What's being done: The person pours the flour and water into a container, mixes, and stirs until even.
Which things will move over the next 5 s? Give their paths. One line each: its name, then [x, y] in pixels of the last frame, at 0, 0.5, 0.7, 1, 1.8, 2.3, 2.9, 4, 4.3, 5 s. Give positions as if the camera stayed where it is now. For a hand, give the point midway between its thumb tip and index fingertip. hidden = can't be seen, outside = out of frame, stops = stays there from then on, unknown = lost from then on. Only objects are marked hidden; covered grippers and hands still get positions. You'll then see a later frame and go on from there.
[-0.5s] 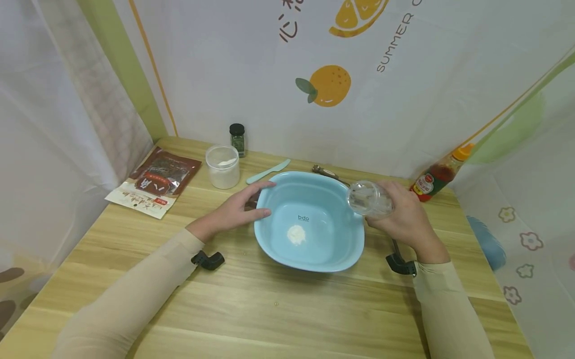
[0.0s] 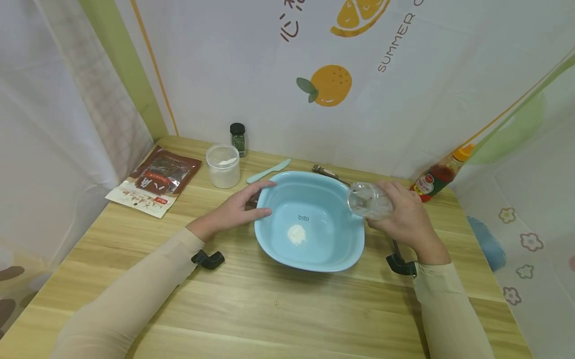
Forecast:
clear drinking glass: [370, 200] [370, 201] [370, 201] [370, 202] [369, 202] [369, 203] [369, 202] [387, 200] [401, 193] [409, 175]
right hand: [372, 204] [373, 204] [373, 204] [374, 204] [374, 205] [374, 205] [374, 205] [379, 197] [390, 190] [404, 163]

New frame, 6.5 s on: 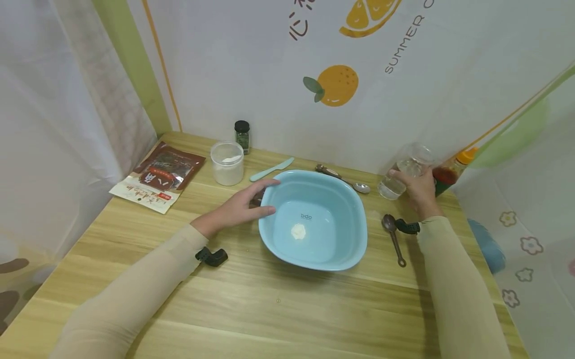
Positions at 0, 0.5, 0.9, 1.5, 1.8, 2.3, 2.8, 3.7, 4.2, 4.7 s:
right hand: [403, 162] [406, 171] [417, 186] [409, 213] [403, 226] [398, 243] [399, 248] [399, 250] [398, 251] [402, 244]

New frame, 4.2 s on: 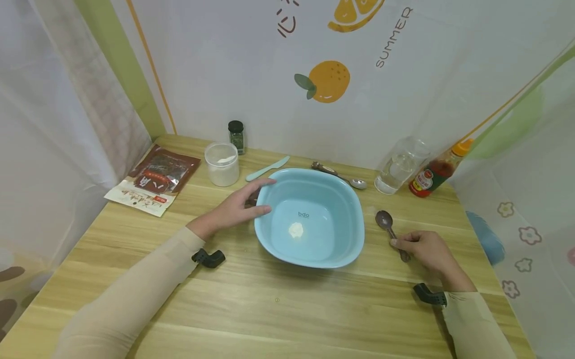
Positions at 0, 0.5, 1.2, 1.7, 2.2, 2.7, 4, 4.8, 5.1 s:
dark brown plastic spoon: [392, 233] [397, 225] [393, 211] [369, 200] [345, 196] [338, 201] [338, 214] [333, 236] [330, 226]
right hand: [396, 247] [400, 239] [394, 224] [371, 211] [351, 204] [347, 207] [343, 216] [337, 238] [335, 230]

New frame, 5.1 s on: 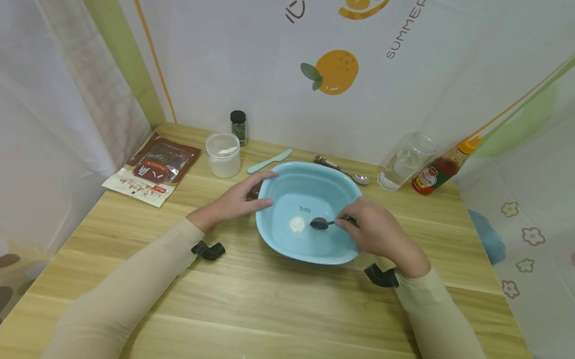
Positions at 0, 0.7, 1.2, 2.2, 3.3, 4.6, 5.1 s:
dark brown plastic spoon: [333, 222] [329, 230] [325, 230] [329, 220] [320, 226] [328, 212] [328, 211]
right hand: [338, 226] [335, 230] [332, 231] [334, 225] [329, 228] [332, 213] [330, 211]

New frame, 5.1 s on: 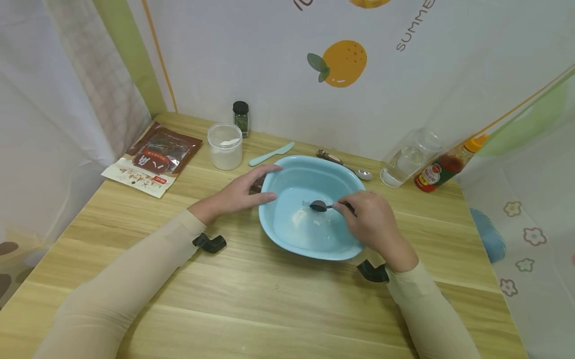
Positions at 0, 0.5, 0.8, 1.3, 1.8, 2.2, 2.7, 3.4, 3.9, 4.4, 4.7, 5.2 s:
dark brown plastic spoon: [332, 206] [318, 221] [326, 206] [325, 209] [328, 206] [319, 209] [315, 204] [318, 223] [311, 221] [310, 210] stops
right hand: [334, 207] [325, 220] [330, 208] [327, 212] [331, 206] [325, 213] [321, 207] [325, 216] [321, 215] [315, 206] [311, 207] [317, 201]

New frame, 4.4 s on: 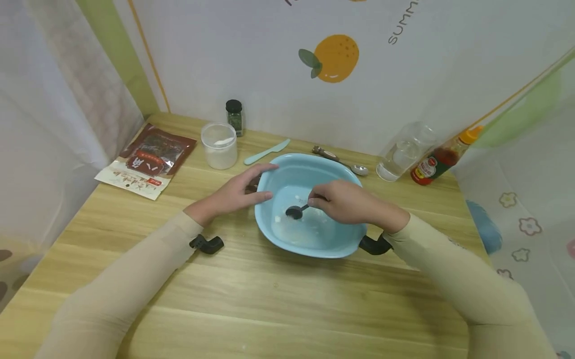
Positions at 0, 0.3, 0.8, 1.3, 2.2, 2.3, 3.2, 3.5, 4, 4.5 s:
dark brown plastic spoon: [305, 207] [302, 211] [306, 209] [319, 202] [338, 205] [331, 208] [315, 205] [319, 210] [328, 195] [330, 212]
right hand: [310, 204] [306, 205] [312, 199] [326, 192] [342, 195] [339, 199] [325, 197] [329, 199] [334, 190] [335, 201]

